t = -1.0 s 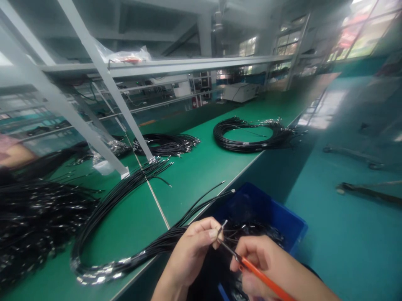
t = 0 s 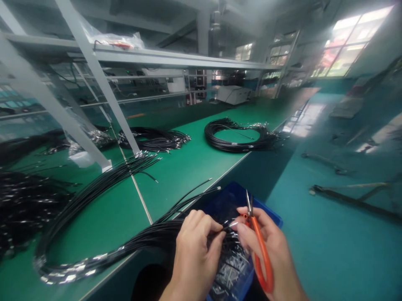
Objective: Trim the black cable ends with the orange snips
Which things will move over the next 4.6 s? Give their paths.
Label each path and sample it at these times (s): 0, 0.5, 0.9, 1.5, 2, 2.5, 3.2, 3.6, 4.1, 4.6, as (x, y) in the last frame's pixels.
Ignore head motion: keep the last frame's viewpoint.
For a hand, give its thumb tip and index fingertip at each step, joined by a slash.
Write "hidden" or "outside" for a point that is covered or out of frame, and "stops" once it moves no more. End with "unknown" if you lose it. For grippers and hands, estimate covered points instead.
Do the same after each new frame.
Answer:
orange-handled snips: (258, 239) (253, 236) (252, 233) (249, 236) (250, 237) (249, 237) (245, 251) (240, 257) (254, 243) (282, 226)
black cable: (224, 228) (225, 228) (226, 229) (225, 229) (223, 227) (218, 223) (214, 221) (213, 217) (195, 209) (219, 209)
left hand: (219, 229)/(222, 237) (219, 230)/(226, 233) (221, 230)/(225, 237) (222, 232)/(226, 235) (220, 229)/(227, 235) (217, 226)/(219, 238) (214, 223)/(214, 231) (211, 219)/(213, 228) (194, 205)/(196, 221) (195, 201)/(196, 200)
right hand: (237, 221)/(240, 212) (232, 219)/(241, 211) (231, 217)/(238, 210) (229, 223)/(235, 212) (229, 226)/(235, 212) (230, 224)/(234, 210) (232, 252)/(220, 245) (221, 266)/(220, 257) (236, 246)/(226, 238) (274, 217)/(264, 210)

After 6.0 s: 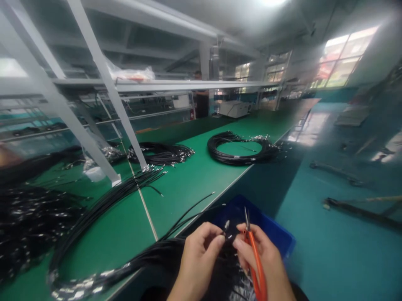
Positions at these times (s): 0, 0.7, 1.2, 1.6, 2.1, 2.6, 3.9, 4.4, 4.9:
orange-handled snips: (253, 248) hidden hidden (245, 251) (244, 248) (236, 251) (238, 244) (236, 247) (224, 249)
black cable: (224, 232) (219, 244) (221, 245) (223, 245) (224, 244) (220, 241) (216, 238) stops
left hand: (222, 238)/(225, 243) (221, 245)/(218, 257) unknown

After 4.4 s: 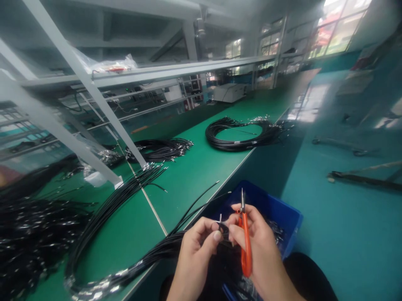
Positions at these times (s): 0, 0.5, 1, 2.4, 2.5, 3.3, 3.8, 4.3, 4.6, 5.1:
orange-handled snips: (245, 232) (232, 237) (238, 259) (248, 253) (247, 251) (249, 230) (246, 230) (244, 236) (239, 235) (253, 249)
black cable: (222, 227) (222, 225) (210, 217) (224, 220) (224, 220) (228, 221) (226, 226) (228, 225) (229, 224) (215, 220)
left hand: (223, 231)/(223, 239) (225, 233)/(225, 238) (211, 220)/(213, 221) (227, 224)/(226, 226) (227, 224)/(226, 226) (228, 226)/(227, 229) (228, 228)/(226, 236) (227, 228)/(229, 237) (229, 230)/(230, 240) (215, 223)/(216, 229)
right hand: (228, 222)/(235, 208) (229, 226)/(228, 213) (222, 268)/(228, 248) (228, 247)/(232, 249) (228, 244)/(232, 247) (235, 219)/(243, 208) (227, 221)/(236, 208) (231, 220)/(237, 210) (235, 226)/(237, 211) (232, 259)/(231, 239)

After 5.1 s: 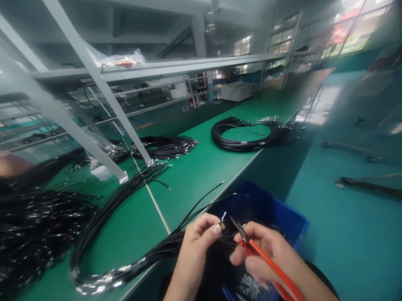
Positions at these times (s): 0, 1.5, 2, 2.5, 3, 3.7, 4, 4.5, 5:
orange-handled snips: (261, 256) (271, 261) (282, 257) (257, 235) (253, 240) (262, 257) (260, 254) (257, 260) (293, 234)
black cable: (221, 222) (233, 229) (237, 228) (239, 228) (237, 227) (225, 226) (225, 227) (224, 225) (241, 230)
left hand: (222, 226)/(222, 232) (232, 232)/(230, 238) (233, 230)/(236, 238) (237, 233)/(241, 243) (235, 232)/(237, 242) (228, 230)/(223, 234) (229, 232)/(223, 236) (227, 229)/(222, 232) (231, 227)/(236, 230)
right hand: (239, 265)/(237, 244) (257, 271)/(248, 255) (270, 264)/(257, 251) (245, 221)/(253, 212) (243, 228)/(248, 217) (246, 265)/(238, 254) (245, 258)/(237, 249) (245, 276)/(241, 255) (266, 220)/(268, 209)

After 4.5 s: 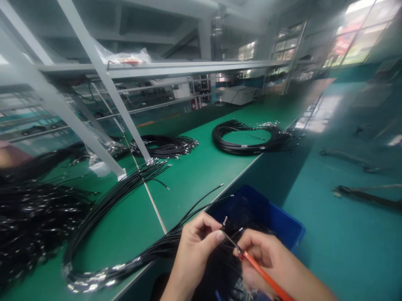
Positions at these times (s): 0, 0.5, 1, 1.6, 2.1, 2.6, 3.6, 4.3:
orange-handled snips: (254, 264) (290, 240) (296, 236) (272, 238) (269, 236) (256, 242) stops
black cable: (222, 227) (238, 234) hidden hidden hidden hidden hidden hidden
black cable: (215, 201) (215, 201) (233, 200) (249, 232) (247, 232) (243, 229) (231, 234) (234, 233)
left hand: (225, 232)/(220, 235) (229, 230)/(233, 233) (225, 206)/(229, 206) (243, 235)/(240, 244) (243, 240)/(243, 246) (241, 231)/(241, 237) (218, 229)/(227, 226) (234, 236)/(230, 242)
right hand: (241, 280)/(238, 258) (264, 225)/(266, 214) (274, 221)/(274, 214) (252, 224)/(259, 211) (248, 222)/(256, 212) (235, 233)/(244, 218) (241, 226)/(244, 218) (236, 224)/(245, 213)

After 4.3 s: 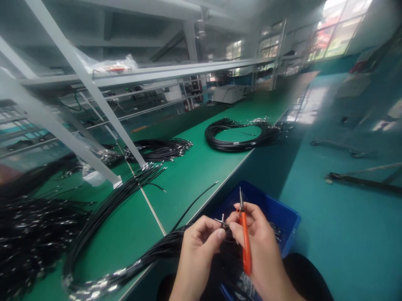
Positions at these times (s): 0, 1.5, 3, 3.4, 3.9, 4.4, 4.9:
orange-handled snips: (245, 231) (243, 251) (246, 229) (249, 236) (239, 250) (250, 251) (247, 247)
black cable: (224, 225) (221, 219) (230, 224) (230, 224) (223, 220) (216, 221) (218, 224)
left hand: (226, 229)/(224, 235) (223, 222)/(223, 222) (231, 228)/(235, 230) (229, 228)/(233, 231) (223, 226)/(226, 229) (215, 223)/(217, 227) (217, 225)/(219, 228)
right hand: (227, 218)/(236, 207) (223, 249)/(226, 242) (233, 219)/(241, 208) (235, 221)/(241, 212) (231, 236)/(234, 223) (240, 255)/(229, 250) (232, 245)/(229, 248)

